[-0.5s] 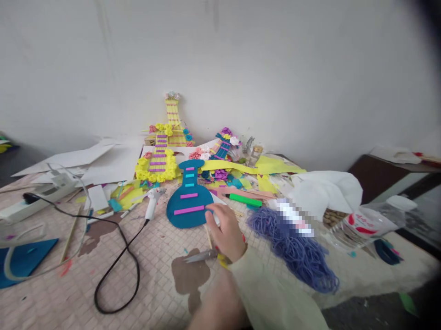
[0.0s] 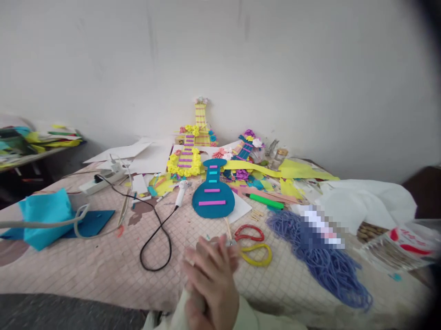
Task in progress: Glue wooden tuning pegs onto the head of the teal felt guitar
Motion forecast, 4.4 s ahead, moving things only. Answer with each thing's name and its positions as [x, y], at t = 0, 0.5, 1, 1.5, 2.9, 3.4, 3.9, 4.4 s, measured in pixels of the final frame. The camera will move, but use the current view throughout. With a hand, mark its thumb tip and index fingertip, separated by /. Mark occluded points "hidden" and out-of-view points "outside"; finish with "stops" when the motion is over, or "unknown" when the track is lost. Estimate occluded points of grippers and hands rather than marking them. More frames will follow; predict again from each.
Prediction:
teal felt guitar: [213, 193] [213, 193] [213, 193] [213, 193] [218, 181] [224, 171] [222, 174] [220, 177]
short wooden peg: hidden hidden [254, 216] [233, 206] [244, 193] [244, 182] [243, 175] [242, 179]
right hand: [185, 297]/[182, 265] [242, 269]/[231, 241] [256, 220]/[254, 221] [232, 205]/[232, 206] [244, 191]/[243, 192] [244, 186]/[244, 183] [243, 180]/[243, 179] [242, 186]/[242, 183]

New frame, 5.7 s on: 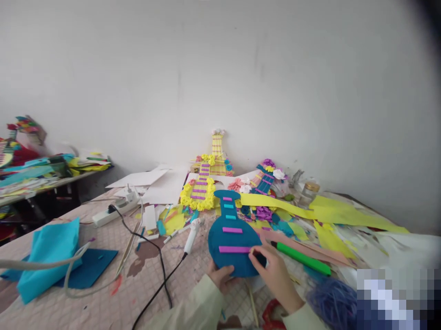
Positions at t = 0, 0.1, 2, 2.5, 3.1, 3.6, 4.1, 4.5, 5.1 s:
teal felt guitar: [233, 237] [234, 238] [244, 254] stops
yellow guitar with yellow flowers: [200, 187] [200, 187] hidden [204, 181] [178, 156] [211, 154] [233, 198] [229, 223] [236, 225]
short wooden peg: [252, 250] [256, 253] [276, 249] [275, 249] [277, 250] [275, 253] [285, 266] [304, 289] [311, 314]
right hand: [253, 253]/[251, 254] [255, 255]/[254, 256] [274, 254]/[273, 254] [274, 253]/[271, 252] [274, 254]/[272, 254] [277, 254]/[276, 259] [301, 268]/[288, 287] [298, 299]/[297, 314] [288, 325]/outside

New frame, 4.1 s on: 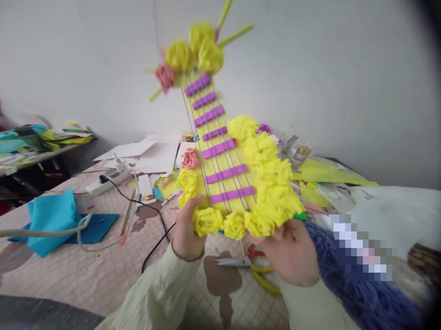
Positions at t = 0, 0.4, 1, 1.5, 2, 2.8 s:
yellow guitar with yellow flowers: [224, 160] [221, 183] [229, 183] [235, 184] [229, 182] [228, 176]
short wooden peg: [269, 213] [285, 224] [288, 241] [289, 218] [267, 200] [252, 195]
left hand: [199, 197]/[206, 194] [205, 199]/[214, 193] [207, 206]/[216, 198] [210, 196]/[220, 191] [201, 180]/[214, 181] [196, 178]/[212, 180]
right hand: [283, 213]/[270, 227] [279, 231]/[275, 242] [267, 250]/[277, 260] [277, 224]/[281, 230] [268, 204]/[259, 197] [255, 204]/[250, 198]

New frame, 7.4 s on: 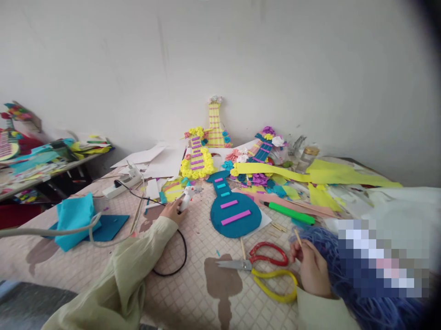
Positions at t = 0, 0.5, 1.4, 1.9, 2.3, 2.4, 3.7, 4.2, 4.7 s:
short wooden peg: hidden [251, 234] [239, 225] [240, 225] [288, 226] [288, 226] hidden hidden hidden
left hand: [187, 211]/[183, 205] [216, 239]/[219, 230] [237, 224]/[235, 230] [238, 225]/[237, 229] [229, 219]/[237, 209] [229, 218]/[234, 212] outside/[290, 289] [257, 322]/[278, 304] [257, 329]/[255, 277]

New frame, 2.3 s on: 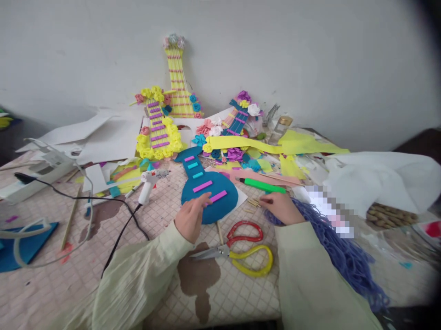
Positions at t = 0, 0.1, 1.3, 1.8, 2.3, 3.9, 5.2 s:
teal felt guitar: [205, 189] [205, 189] hidden hidden hidden [220, 186] [207, 193]
left hand: [201, 209]/[211, 195] [202, 207]/[208, 199] outside/[279, 299] outside/[262, 312] outside/[233, 274] [199, 191]/[202, 192] [180, 205]/[181, 196]
right hand: [261, 198]/[263, 204] [261, 198]/[264, 204] [176, 312]/[173, 281] outside outside/[215, 305] [227, 248]/[234, 252] [263, 200]/[258, 201]

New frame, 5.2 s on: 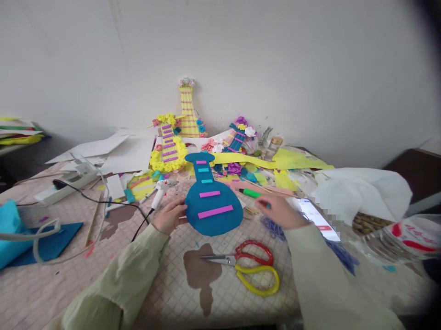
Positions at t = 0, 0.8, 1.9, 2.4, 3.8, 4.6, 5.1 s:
teal felt guitar: [211, 200] [202, 233] [215, 218] [213, 207] [208, 206] [208, 206] [207, 213]
red and yellow scissors: [241, 263] [270, 231] [227, 187] stops
short wooden peg: hidden hidden [256, 209] [241, 202] [224, 224] [223, 226] [241, 217]
left hand: [190, 207]/[190, 201] [165, 247]/[171, 236] [191, 225]/[190, 218] [192, 212]/[192, 204] [211, 243]/[219, 235] [212, 243]/[219, 237] [187, 209]/[186, 202]
right hand: [258, 206]/[255, 208] [275, 238]/[274, 214] [258, 212]/[256, 214] [241, 205]/[241, 205] [225, 227]/[222, 229] [225, 229]/[221, 232] [244, 213]/[236, 214]

